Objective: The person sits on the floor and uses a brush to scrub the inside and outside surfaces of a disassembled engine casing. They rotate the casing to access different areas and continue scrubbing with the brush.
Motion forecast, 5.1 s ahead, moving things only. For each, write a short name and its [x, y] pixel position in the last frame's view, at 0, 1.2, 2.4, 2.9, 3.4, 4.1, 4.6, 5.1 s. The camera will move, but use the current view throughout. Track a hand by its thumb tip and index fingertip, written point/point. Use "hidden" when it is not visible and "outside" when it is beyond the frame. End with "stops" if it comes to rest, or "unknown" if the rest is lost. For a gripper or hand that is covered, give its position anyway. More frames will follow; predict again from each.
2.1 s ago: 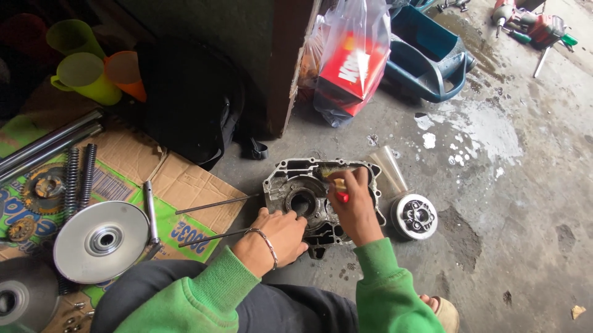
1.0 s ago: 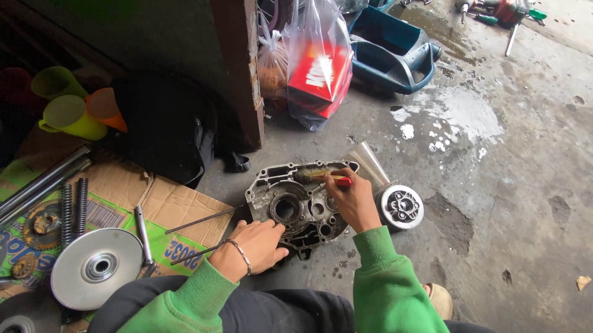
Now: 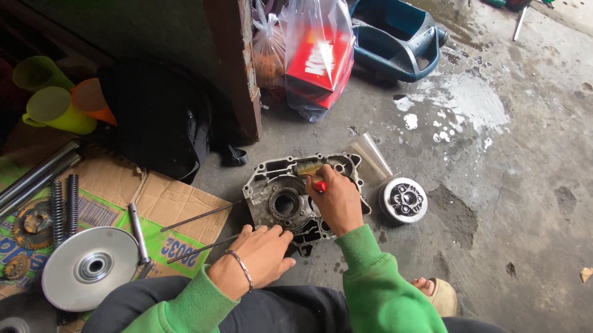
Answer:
paintbrush with red-tipped wooden handle: [314, 178] [340, 167] [377, 174] [360, 175] [362, 174] [370, 174] [361, 172] [376, 185]
left hand: [293, 260]/[282, 248] [290, 256]/[280, 244] [289, 255]/[279, 244] [289, 256]/[278, 245] [290, 257]/[280, 244] [295, 259]/[283, 247] [304, 261]/[295, 246] [302, 261]/[292, 244]
right hand: [310, 179]/[319, 181] [350, 163]/[345, 172] [388, 167]/[384, 170] [366, 164]/[371, 191] [369, 166]/[371, 195] [381, 161]/[376, 190] [372, 161]/[366, 189] [395, 172]/[386, 194]

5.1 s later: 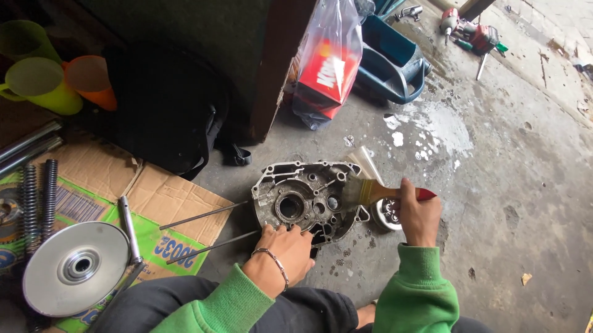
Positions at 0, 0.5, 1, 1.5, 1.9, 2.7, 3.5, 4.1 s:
paintbrush with red-tipped wooden handle: [383, 192] [360, 196] [356, 202] [346, 199] [341, 211] [345, 210] [358, 199] [362, 207]
right hand: [402, 182]/[392, 201] [362, 195]/[359, 194] [359, 198]/[361, 218] [345, 203]/[341, 195] [345, 227]/[335, 218] [354, 220]/[340, 209] [359, 200]/[356, 198] [368, 201]/[363, 220]

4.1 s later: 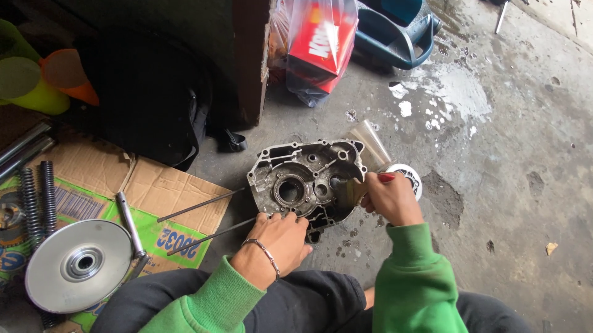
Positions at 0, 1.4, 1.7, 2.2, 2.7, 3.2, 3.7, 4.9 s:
paintbrush with red-tipped wooden handle: [362, 187] [355, 186] [370, 179] [362, 185] [371, 165] [314, 175] [306, 179] [307, 192]
left hand: [311, 247]/[300, 231] [308, 246]/[296, 232] [308, 245]/[296, 232] [309, 247]/[297, 232] [302, 239]/[295, 219] [261, 202]/[250, 188] [267, 208]/[259, 192] [267, 208]/[257, 193]
right hand: [369, 179]/[364, 200] [360, 179]/[354, 190] [378, 173]/[370, 179] [366, 176]/[362, 191] [380, 159]/[374, 163] [317, 185]/[310, 171] [312, 190]/[303, 182] [319, 186]/[308, 170]

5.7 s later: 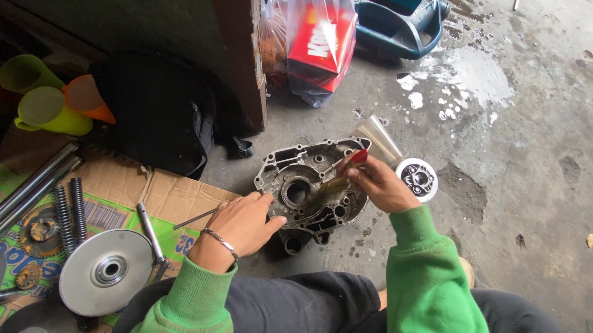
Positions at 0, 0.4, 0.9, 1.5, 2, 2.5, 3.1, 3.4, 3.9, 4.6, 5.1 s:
metal engine casing with two long studs: [312, 188] [320, 187] [320, 187] [320, 187] [320, 187] [320, 187] [320, 187] [320, 187] [320, 187] [291, 175] [347, 165]
paintbrush with red-tipped wooden handle: [336, 183] [305, 183] [321, 183] [338, 206] [328, 194] [306, 178] [297, 184] [318, 182] [336, 173] [408, 152] [455, 145]
left hand: [279, 218]/[271, 204] [321, 194]/[312, 173] [317, 192]/[326, 180] [311, 218]/[342, 209] [292, 205]/[331, 195] [287, 183]/[301, 172] [287, 178]/[285, 183] [312, 183]/[307, 180] [309, 194]/[302, 179] [225, 223]/[216, 221] [277, 170]/[268, 165]
right hand: [348, 172]/[336, 170] [303, 196]/[300, 190] [402, 144]/[395, 134] [483, 130]/[475, 122] [477, 132]/[469, 124] [462, 135]/[452, 128] [432, 145]/[421, 136] [375, 189]/[366, 158] [333, 187]/[334, 173] [417, 139]/[409, 144] [475, 137]/[457, 131]

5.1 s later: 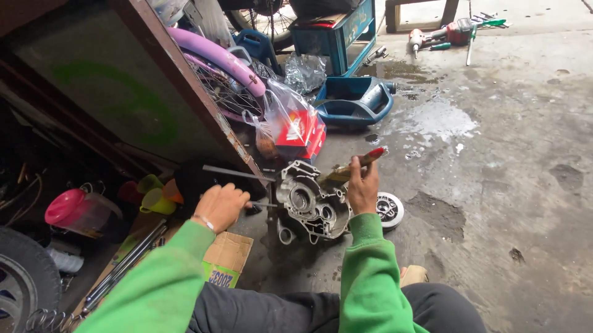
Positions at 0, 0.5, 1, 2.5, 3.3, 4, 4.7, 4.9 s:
metal engine casing with two long studs: [310, 202] [311, 181] [313, 177] [294, 175] [264, 175] [254, 172] [261, 173] [261, 174]
paintbrush with red-tipped wooden handle: [349, 167] [390, 157] [392, 157] [357, 153] [356, 170] [326, 190] [363, 192] [334, 192]
left hand: [246, 203]/[242, 202] [272, 151]/[265, 149] [276, 139]/[273, 137] [250, 146]/[265, 153] [241, 185]/[254, 182] [234, 179]/[249, 176] [250, 182]/[255, 182] [250, 182]/[256, 184]
right hand: [353, 159]/[352, 159] [403, 149]/[398, 148] [408, 150]/[401, 149] [359, 152]/[359, 153] [360, 167]/[359, 170] [327, 188]/[330, 194] [365, 195]/[363, 196] [340, 192]/[337, 191]

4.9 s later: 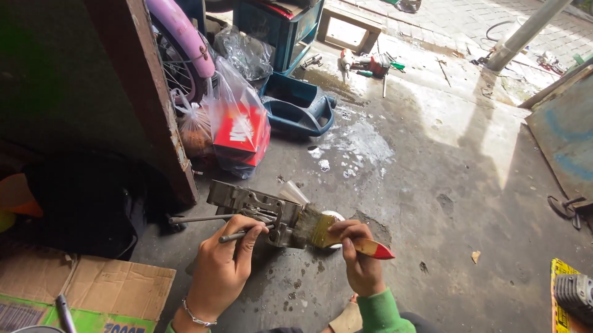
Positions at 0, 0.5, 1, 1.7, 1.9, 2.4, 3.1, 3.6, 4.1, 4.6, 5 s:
metal engine casing with two long studs: [259, 213] [266, 217] [275, 212] [281, 213] [282, 215] [286, 217] [292, 218] [292, 219] [288, 219] [273, 215] [245, 218]
paintbrush with red-tipped wooden handle: [341, 236] [347, 225] [337, 238] [334, 249] [344, 248] [335, 254] [329, 249] [340, 248] [336, 248] [347, 245] [326, 250]
left hand: [257, 231]/[260, 231] [253, 236]/[259, 237] [227, 218]/[232, 222] [230, 215]/[232, 219] [232, 216]/[232, 218] [230, 215]/[229, 219] [234, 214]/[229, 218] [232, 214]/[227, 220] [231, 213]/[225, 217] [222, 220]/[227, 229] [231, 225]/[228, 227]
right hand: [348, 236]/[345, 235] [347, 229]/[344, 227] [339, 242]/[332, 235] [332, 252]/[328, 252] [340, 247]/[335, 253] [331, 257]/[329, 256] [320, 252]/[319, 250] [332, 248]/[329, 249] [330, 250]/[329, 248] [345, 245]/[337, 246] [331, 250]/[323, 249]

